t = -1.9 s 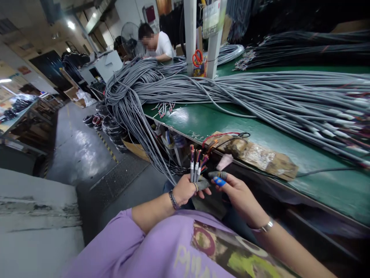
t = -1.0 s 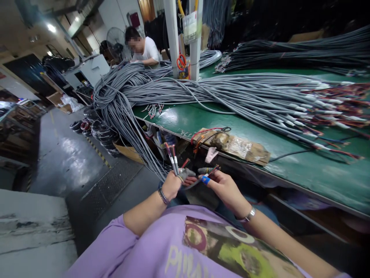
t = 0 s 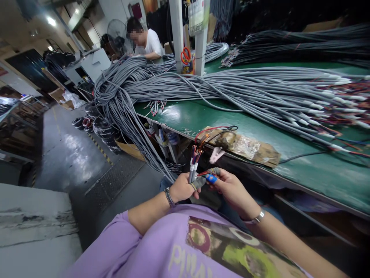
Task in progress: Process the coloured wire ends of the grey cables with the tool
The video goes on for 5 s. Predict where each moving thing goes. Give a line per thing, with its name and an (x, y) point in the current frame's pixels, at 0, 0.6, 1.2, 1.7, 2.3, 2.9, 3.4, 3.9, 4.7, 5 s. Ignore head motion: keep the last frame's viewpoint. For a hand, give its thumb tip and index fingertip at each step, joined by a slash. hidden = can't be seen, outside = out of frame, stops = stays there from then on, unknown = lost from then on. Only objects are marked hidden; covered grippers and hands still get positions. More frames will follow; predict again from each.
bunch of grey cables with coloured wire ends: (193, 175) (191, 175) (185, 168) (189, 171) (188, 168) (190, 161) (193, 159) (196, 159) (193, 162) (194, 161)
left hand: (209, 180)/(200, 189) (208, 179)/(202, 184) (204, 171)/(200, 181) (208, 175)/(203, 184) (206, 170)/(203, 181) (212, 167)/(206, 173) (212, 166)/(206, 171) (216, 168)/(208, 173) stops
right hand: (205, 175)/(206, 176) (205, 178)/(209, 181) (207, 175)/(211, 181) (206, 173)/(205, 175) (210, 171)/(212, 175) (223, 150)/(214, 158) (225, 150)/(211, 157) (226, 147)/(212, 154) (225, 152)/(214, 159) unknown

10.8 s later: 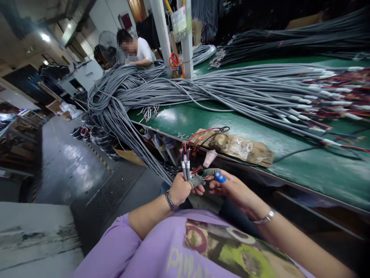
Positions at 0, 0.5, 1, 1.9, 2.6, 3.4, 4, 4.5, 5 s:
bunch of grey cables with coloured wire ends: (187, 172) (188, 178) (176, 170) (180, 173) (180, 173) (183, 175) (186, 170) (183, 173) (186, 174)
left hand: (205, 176)/(202, 186) (205, 186)/(203, 194) (192, 170)/(194, 183) (197, 175)/(198, 184) (198, 175)/(197, 186) (200, 178)/(199, 189) (206, 178)/(202, 184) (203, 178)/(200, 186) (205, 181)/(199, 187)
right hand: (212, 174)/(207, 176) (197, 176)/(200, 182) (202, 178)/(202, 180) (200, 176)/(202, 180) (204, 172)/(208, 179) (200, 178)/(202, 181) (203, 173)/(199, 176) (202, 174)/(203, 178) (202, 173)/(206, 176)

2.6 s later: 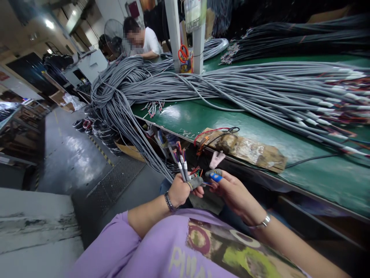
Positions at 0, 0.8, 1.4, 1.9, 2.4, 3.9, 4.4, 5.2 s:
bunch of grey cables with coloured wire ends: (184, 172) (187, 175) (191, 170) (188, 173) (191, 175) hidden hidden (185, 180)
left hand: (204, 177)/(201, 187) (205, 179)/(203, 190) (212, 180)/(206, 186) (209, 179)/(204, 187) (210, 183)/(204, 188) unknown
right hand: (210, 174)/(213, 181) (205, 179)/(207, 183) (210, 175)/(205, 177) (208, 176)/(209, 179) (209, 175)/(212, 178) (222, 166)/(223, 171) (234, 185)/(229, 186) (237, 200)/(229, 194)

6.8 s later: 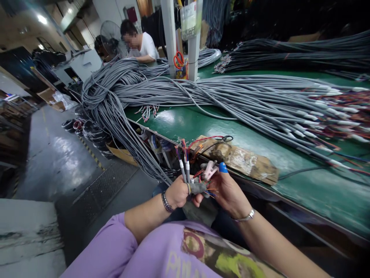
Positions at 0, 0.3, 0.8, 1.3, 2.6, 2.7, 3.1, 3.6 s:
bunch of grey cables with coloured wire ends: (186, 174) (182, 180) (183, 177) (182, 179) (179, 179) (180, 178) (184, 180) (178, 184)
left hand: (207, 186)/(202, 192) (204, 188)/(200, 195) (206, 182)/(203, 190) (203, 185)/(201, 193) (199, 179)/(198, 188) (199, 178)/(200, 189) (203, 181)/(202, 190) (197, 184)/(196, 191)
right hand: (222, 162)/(205, 169) (217, 163)/(207, 170) (221, 162)/(202, 170) (223, 161)/(205, 169) (218, 164)/(207, 167) (217, 164)/(207, 167) (217, 164)/(202, 171) (217, 170)/(205, 177)

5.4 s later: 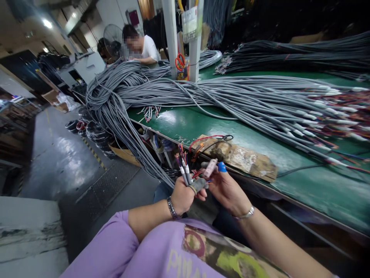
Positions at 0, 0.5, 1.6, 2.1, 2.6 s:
bunch of grey cables with coloured wire ends: (187, 177) (191, 186) (179, 178) (185, 173) (187, 174)
left hand: (207, 178)/(204, 187) (210, 194)/(203, 203) (198, 180)/(198, 188) (206, 178)/(204, 186) (208, 179)/(205, 189)
right hand: (220, 162)/(205, 167) (203, 187)/(205, 191) (216, 174)/(216, 182) (218, 165)/(205, 173) unknown

